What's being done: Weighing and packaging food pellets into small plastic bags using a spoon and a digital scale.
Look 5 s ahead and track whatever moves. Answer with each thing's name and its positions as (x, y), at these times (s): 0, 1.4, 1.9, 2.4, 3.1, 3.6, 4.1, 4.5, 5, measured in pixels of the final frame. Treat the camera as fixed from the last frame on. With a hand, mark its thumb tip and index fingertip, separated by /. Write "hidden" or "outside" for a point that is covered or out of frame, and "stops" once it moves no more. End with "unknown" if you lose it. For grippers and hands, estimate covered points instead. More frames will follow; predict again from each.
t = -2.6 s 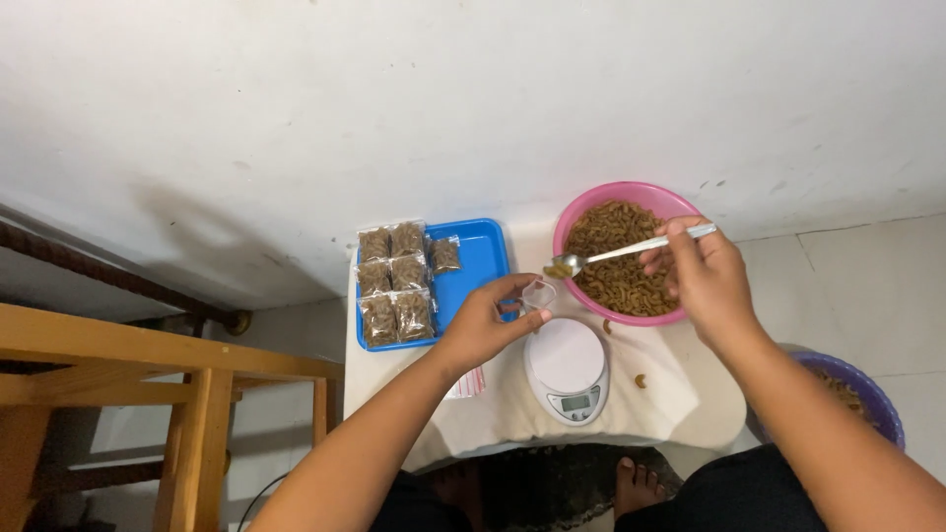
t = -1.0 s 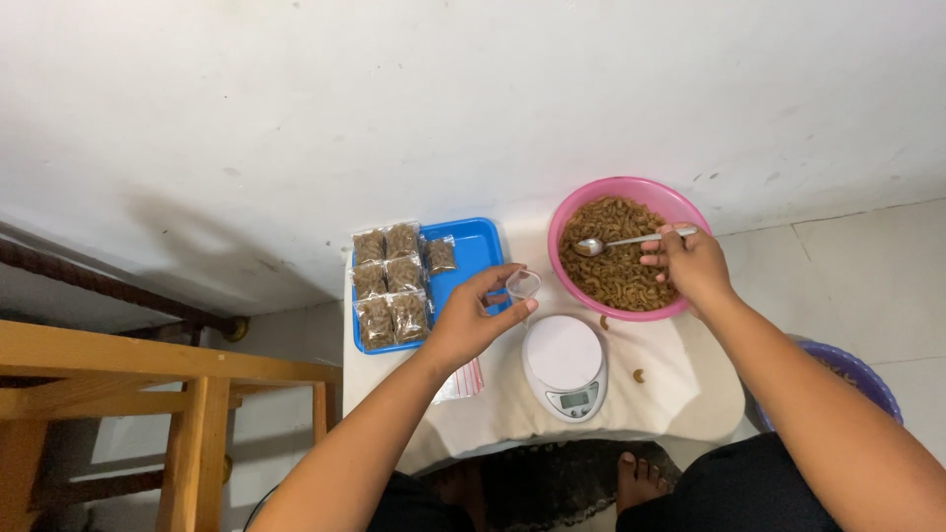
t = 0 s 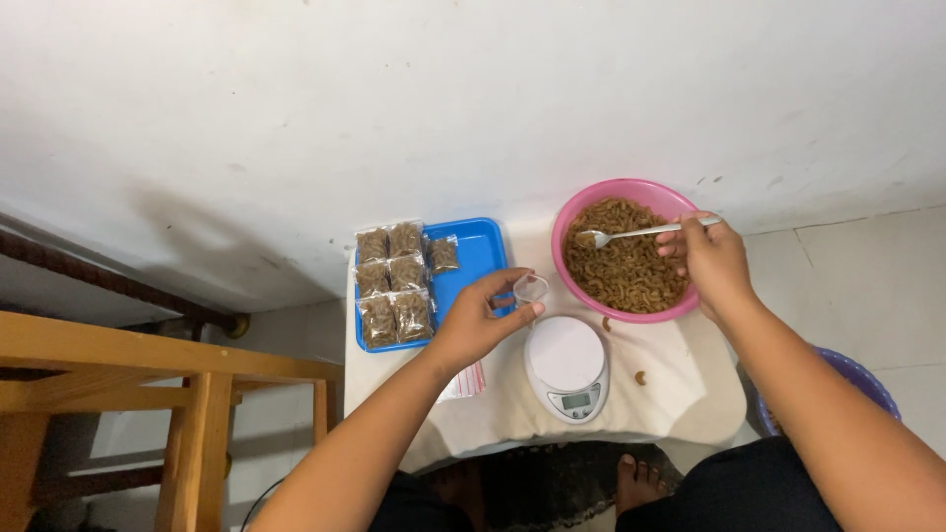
long metal spoon: (647, 231) (632, 244) (641, 237) (630, 243) (644, 230) (637, 245) (642, 244) (654, 229) (604, 265)
right hand: (688, 221)/(672, 223) (658, 235)/(647, 237) (677, 226)/(662, 232) (672, 225)/(653, 231) (679, 222)/(669, 223) (664, 235)/(654, 239) (676, 232)/(662, 238) (698, 215)/(680, 221) (635, 254)/(625, 258)

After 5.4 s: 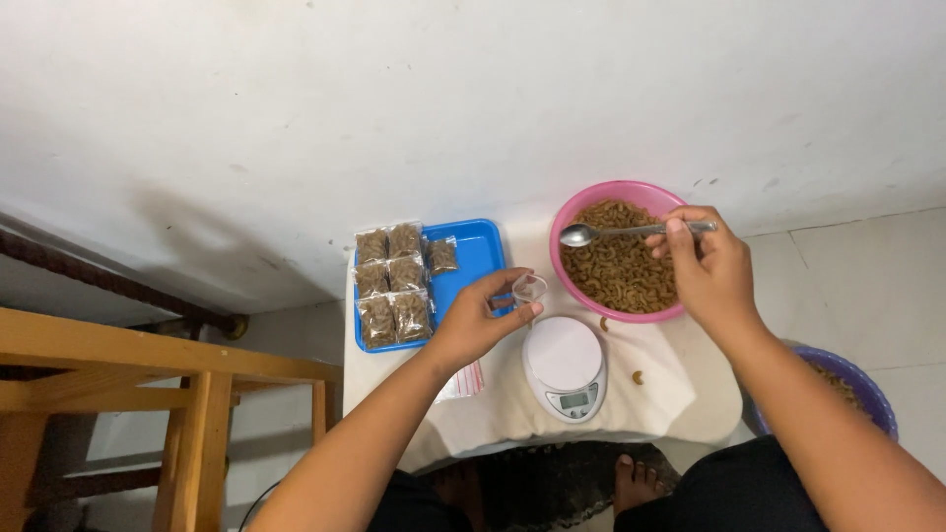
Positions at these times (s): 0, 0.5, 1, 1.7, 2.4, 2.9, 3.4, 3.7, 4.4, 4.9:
long metal spoon: (636, 231) (631, 245) (635, 245) (639, 231) (625, 236) (641, 235) (632, 246) stops
right hand: (675, 223)/(662, 225) (655, 237)/(645, 239) (668, 233)/(657, 237) (683, 216)/(667, 221) (662, 231)/(652, 231) (674, 226)/(664, 230) (661, 235)/(650, 238) (660, 237)/(647, 242) (663, 236)/(650, 244) (667, 234)/(652, 244)

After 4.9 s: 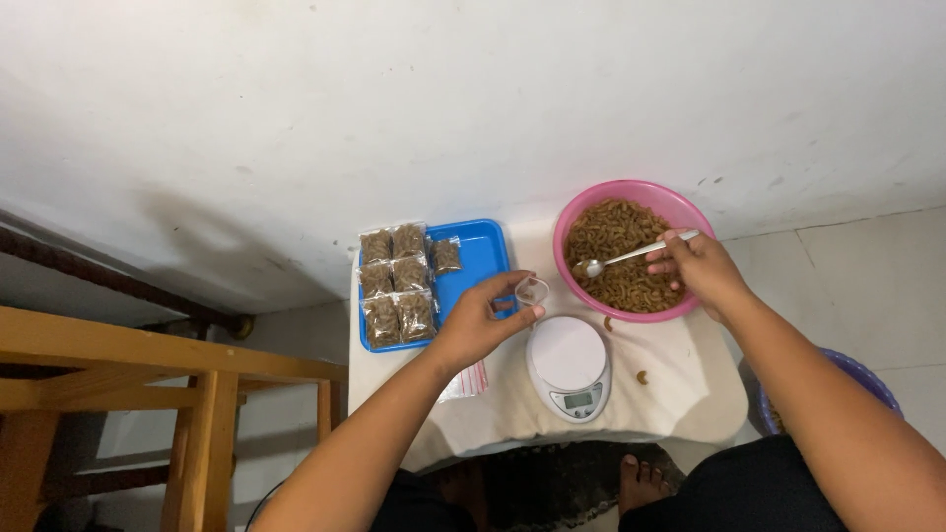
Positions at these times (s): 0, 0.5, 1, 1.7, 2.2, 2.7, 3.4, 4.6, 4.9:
long metal spoon: (639, 251) (649, 235) (615, 257) (631, 246) (632, 244) (629, 244) (627, 249) (636, 246) (640, 245)
right hand: (671, 233)/(655, 243) (691, 215)/(675, 223) (641, 256)/(633, 254) (659, 235)/(647, 238) (662, 234)/(651, 236) (663, 234)/(649, 236) (673, 232)/(656, 237) (665, 234)/(651, 239) (674, 232)/(660, 237)

